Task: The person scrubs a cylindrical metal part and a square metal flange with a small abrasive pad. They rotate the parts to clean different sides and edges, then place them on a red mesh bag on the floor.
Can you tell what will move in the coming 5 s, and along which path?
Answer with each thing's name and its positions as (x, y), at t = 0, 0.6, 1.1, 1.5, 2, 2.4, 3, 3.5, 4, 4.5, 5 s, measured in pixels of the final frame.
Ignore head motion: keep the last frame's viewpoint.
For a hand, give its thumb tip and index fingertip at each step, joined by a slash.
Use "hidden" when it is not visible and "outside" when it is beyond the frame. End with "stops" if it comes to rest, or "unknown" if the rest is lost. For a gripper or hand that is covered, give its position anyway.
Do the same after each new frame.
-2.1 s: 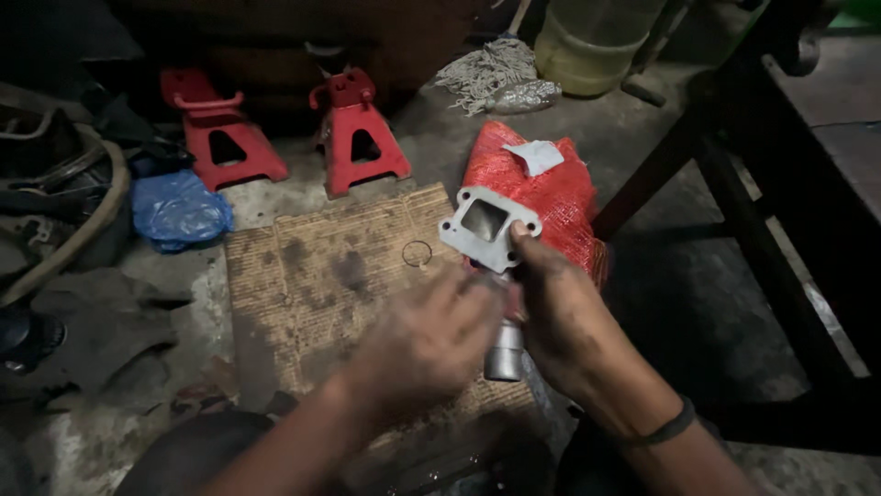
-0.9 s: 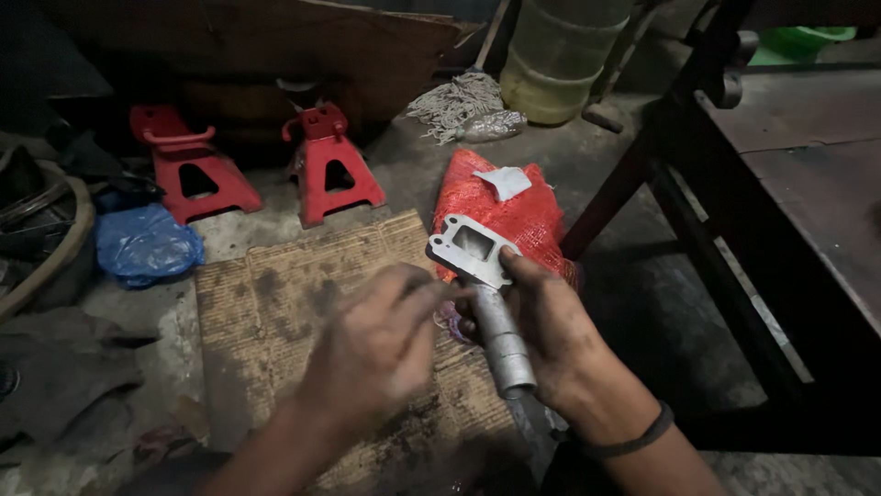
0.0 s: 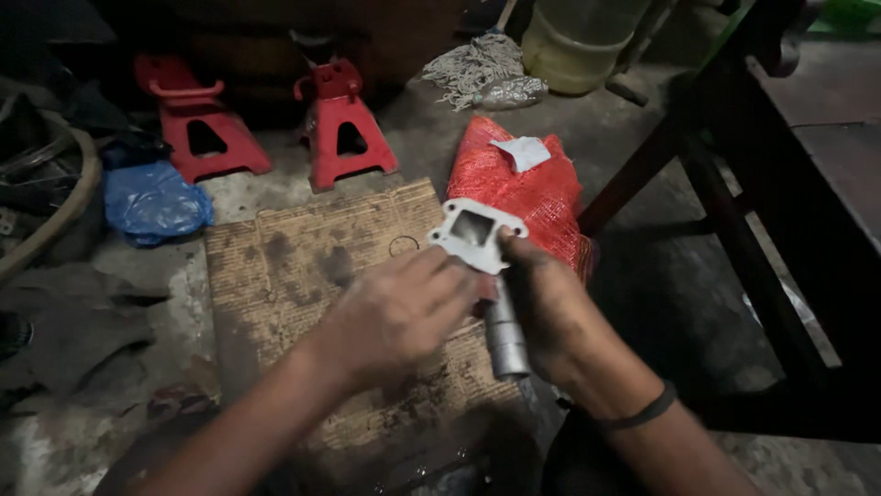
silver metal pipe with square flange: (496, 285) (503, 233) (500, 222) (497, 230) (495, 231) (497, 229) (510, 236) (513, 246) (506, 242) (506, 244) (510, 253)
small reddish abrasive pad: (486, 288) (431, 238) (496, 246) (484, 242) (471, 239) (480, 249) (488, 250) (489, 251) (483, 251) (488, 266) (407, 222)
left hand: (455, 308)/(471, 281) (402, 247)/(418, 233) (481, 259)/(493, 247) (488, 268)/(487, 251) (473, 254)/(483, 242) (469, 276)/(487, 250) (474, 262)/(491, 242) (478, 268)/(488, 251) (472, 275)/(485, 255) (463, 305)/(491, 279) (417, 222)/(413, 210)
right hand: (502, 228)/(467, 247) (538, 185)/(505, 187) (520, 175)/(492, 181) (529, 168)/(500, 185) (534, 168)/(502, 180) (538, 166)/(510, 176) (553, 180)/(520, 176) (560, 179)/(518, 187) (547, 173)/(511, 191) (543, 182)/(502, 198) (559, 189)/(515, 203)

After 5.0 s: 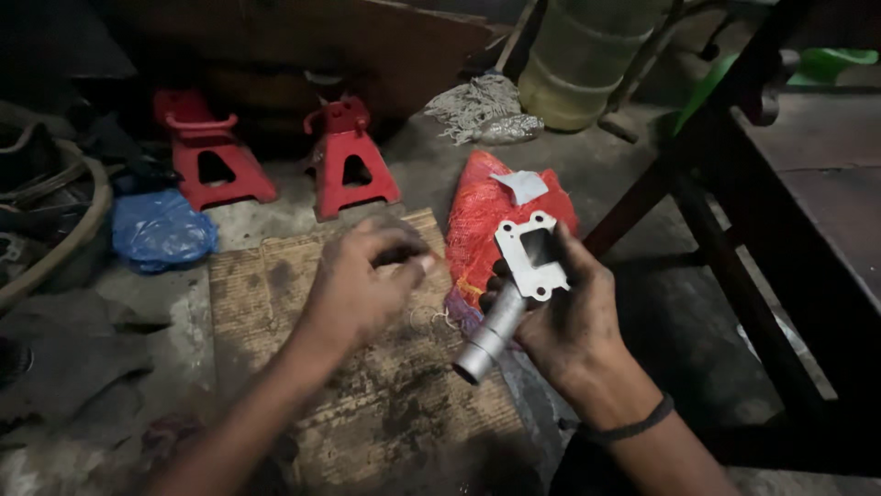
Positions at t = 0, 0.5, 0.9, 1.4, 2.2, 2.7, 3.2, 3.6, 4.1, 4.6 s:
silver metal pipe with square flange: (519, 289) (532, 300) (532, 318) (534, 316) (532, 326) (523, 323) (525, 334) (515, 339) (536, 323) (535, 326)
small reddish abrasive pad: (421, 258) (463, 273) (477, 271) (470, 268) hidden hidden hidden hidden hidden hidden
left hand: (431, 259)/(427, 246) (450, 290)/(466, 269) (480, 273)/(475, 247) (473, 272)/(478, 257) (506, 294)/(519, 274) (495, 293)/(499, 276) (481, 308)/(496, 290) (473, 304)/(500, 292) (482, 307)/(486, 293) (505, 299)/(508, 287)
right hand: (566, 230)/(523, 242) (551, 238)/(510, 258) (529, 242)/(493, 272) (520, 252)/(492, 270) (496, 279)/(474, 272) (505, 259)/(482, 264) (508, 260)/(474, 275) (476, 313)/(465, 310) (493, 286)/(484, 262) (518, 260)/(484, 266)

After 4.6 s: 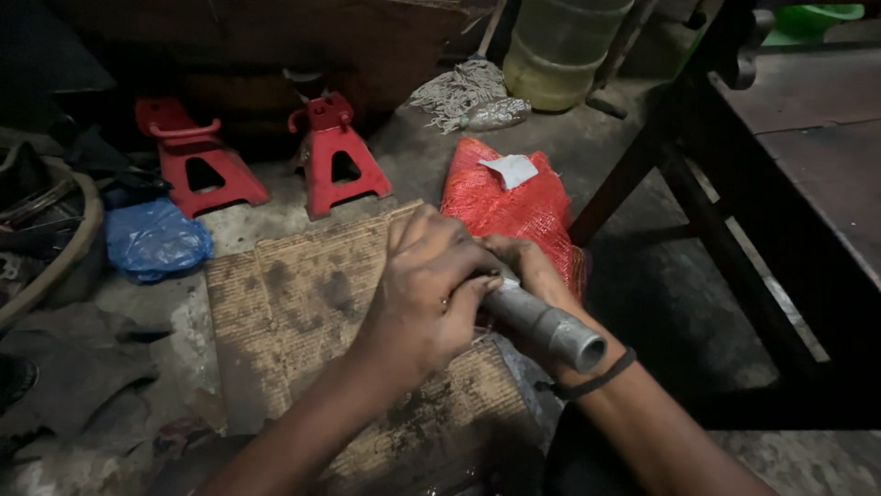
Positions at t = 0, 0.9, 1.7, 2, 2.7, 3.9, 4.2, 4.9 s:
small reddish abrasive pad: hidden hidden hidden hidden hidden (356, 205) (454, 231) (470, 261)
left hand: (485, 281)/(487, 269) (496, 286)/(501, 270) (494, 287)/(508, 259) (488, 289)/(498, 266) (459, 284)/(466, 257) (360, 201)/(354, 199) (445, 238)/(445, 225) (480, 255)/(474, 253)
right hand: (503, 243)/(469, 251) (504, 245)/(482, 249) (490, 277)/(471, 260) (495, 273)/(477, 261) (526, 237)/(488, 242) (514, 238)/(486, 243) (514, 233)/(484, 249) (481, 257)/(475, 245)

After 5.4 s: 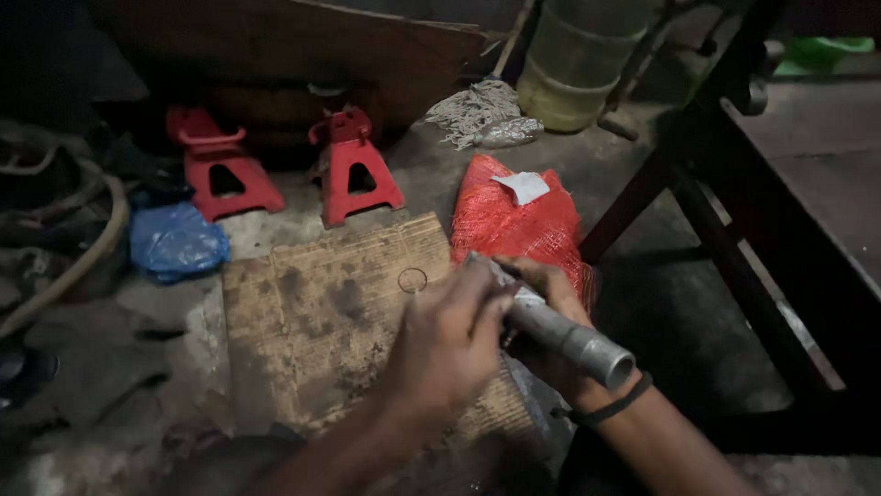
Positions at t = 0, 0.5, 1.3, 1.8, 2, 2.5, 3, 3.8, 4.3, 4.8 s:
silver metal pipe with square flange: (542, 321) (541, 326) (558, 326) (537, 322) (538, 323) (539, 306) (546, 316) (554, 306) (553, 320) (537, 314)
small reddish abrasive pad: (502, 298) (408, 228) (494, 270) hidden hidden hidden hidden (418, 237) (481, 257) (475, 278)
left hand: (508, 293)/(505, 280) (416, 228)/(411, 245) (496, 271)/(491, 276) (498, 277)/(484, 272) (479, 270)/(476, 263) (458, 255)/(448, 244) (496, 286)/(511, 273) (427, 235)/(404, 244) (490, 253)/(469, 258) (485, 283)/(464, 286)
right hand: (524, 301)/(515, 277) (526, 271)/(493, 273) (536, 259)/(498, 278) (513, 273)/(488, 284) (493, 289)/(481, 287) (520, 256)/(487, 271) (503, 270)/(494, 263) (529, 251)/(505, 265) (519, 255)/(494, 273) (527, 260)/(496, 265)

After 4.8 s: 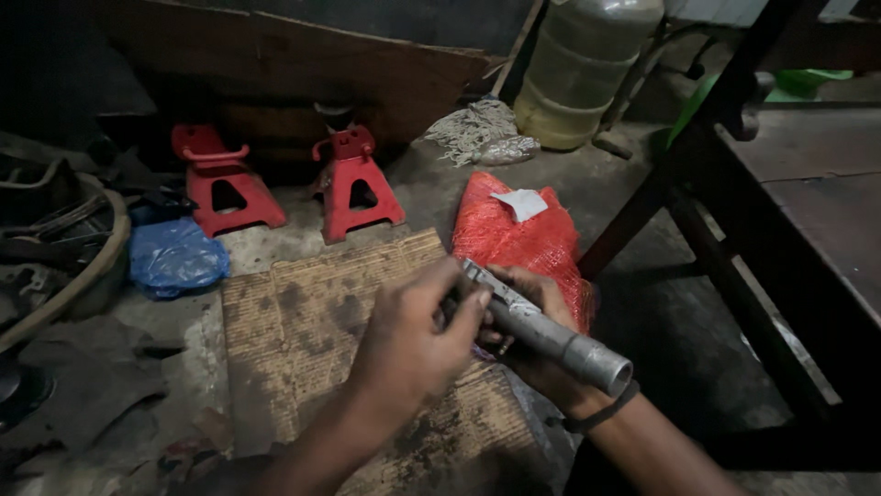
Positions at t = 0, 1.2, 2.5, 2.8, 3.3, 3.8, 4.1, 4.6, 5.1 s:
silver metal pipe with square flange: (533, 325) (539, 336) (519, 341) (518, 335) (531, 340) (534, 325) (534, 327) (539, 344) (539, 343)
small reddish abrasive pad: (472, 291) (468, 285) (472, 295) (455, 271) (457, 286) (447, 307) (447, 291) (455, 289) (446, 291)
left hand: (482, 296)/(460, 299) (473, 269)/(458, 284) (477, 278)/(455, 294) (456, 259)/(432, 279) (465, 268)/(454, 272) (456, 308)/(450, 306) (450, 291)/(434, 297) (459, 274)/(439, 290) (458, 275)/(440, 284)
right hand: (521, 271)/(491, 277) (515, 270)/(485, 283) (501, 279)/(477, 286) (501, 283)/(476, 287) (494, 283)/(474, 302) (494, 296)/(474, 294) (511, 275)/(481, 288) (488, 299)/(473, 304) (504, 296)/(481, 293)

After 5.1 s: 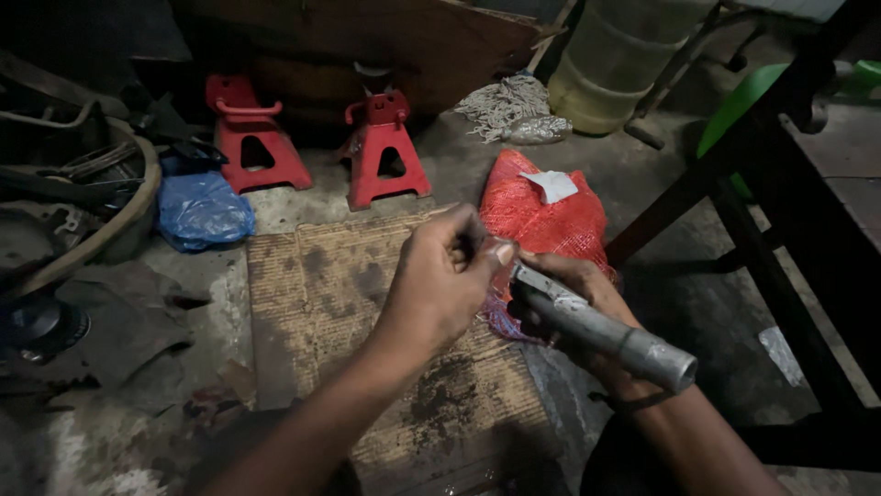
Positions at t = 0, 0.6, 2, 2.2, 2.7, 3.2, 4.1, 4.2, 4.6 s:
silver metal pipe with square flange: (584, 322) (592, 323) (600, 283) (625, 283) (633, 260) (654, 230) (602, 241) (594, 245) (585, 251)
small reddish abrasive pad: (501, 258) (504, 270) hidden hidden (555, 222) (557, 212) (537, 216) (544, 224) (538, 225)
left hand: (515, 242)/(495, 250) (515, 268)/(498, 271) (539, 236)/(521, 230) (562, 222)/(556, 217) (566, 231)/(543, 225) (567, 212)/(549, 214) (543, 194)/(525, 210) (554, 198)/(535, 214) (542, 209)/(525, 226)
right hand: (552, 270)/(527, 266) (536, 267)/(518, 276) (564, 238)/(541, 238) (589, 233)/(565, 233) (599, 237)/(553, 242) (808, 191)/(603, 182) (623, 212)/(583, 189) (618, 217)/(575, 200) (599, 233)/(578, 241)

